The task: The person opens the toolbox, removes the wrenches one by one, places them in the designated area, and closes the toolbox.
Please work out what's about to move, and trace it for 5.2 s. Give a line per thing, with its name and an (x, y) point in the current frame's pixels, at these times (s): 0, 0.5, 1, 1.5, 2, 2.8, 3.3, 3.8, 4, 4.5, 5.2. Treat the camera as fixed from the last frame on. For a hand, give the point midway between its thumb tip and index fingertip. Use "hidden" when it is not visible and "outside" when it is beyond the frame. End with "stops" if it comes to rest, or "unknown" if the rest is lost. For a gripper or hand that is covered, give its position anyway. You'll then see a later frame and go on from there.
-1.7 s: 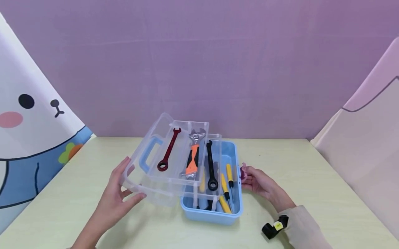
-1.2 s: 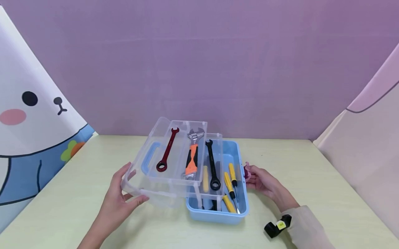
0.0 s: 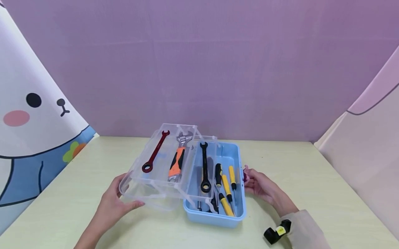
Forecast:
left hand: (135, 188) (135, 196) (137, 198) stops
right hand: (243, 176) (243, 175) (245, 176) (245, 175) (249, 174) (251, 179) (256, 169) (250, 159) (245, 155) (231, 148) (208, 145)

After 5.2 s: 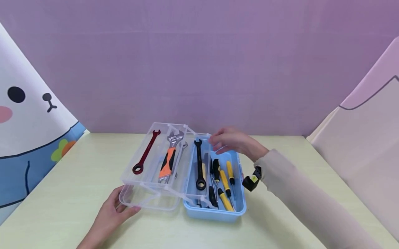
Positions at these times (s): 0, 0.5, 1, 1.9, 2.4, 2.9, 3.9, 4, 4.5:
right hand: (207, 141) (194, 143) (192, 146) (192, 154) (193, 153) (194, 151) stops

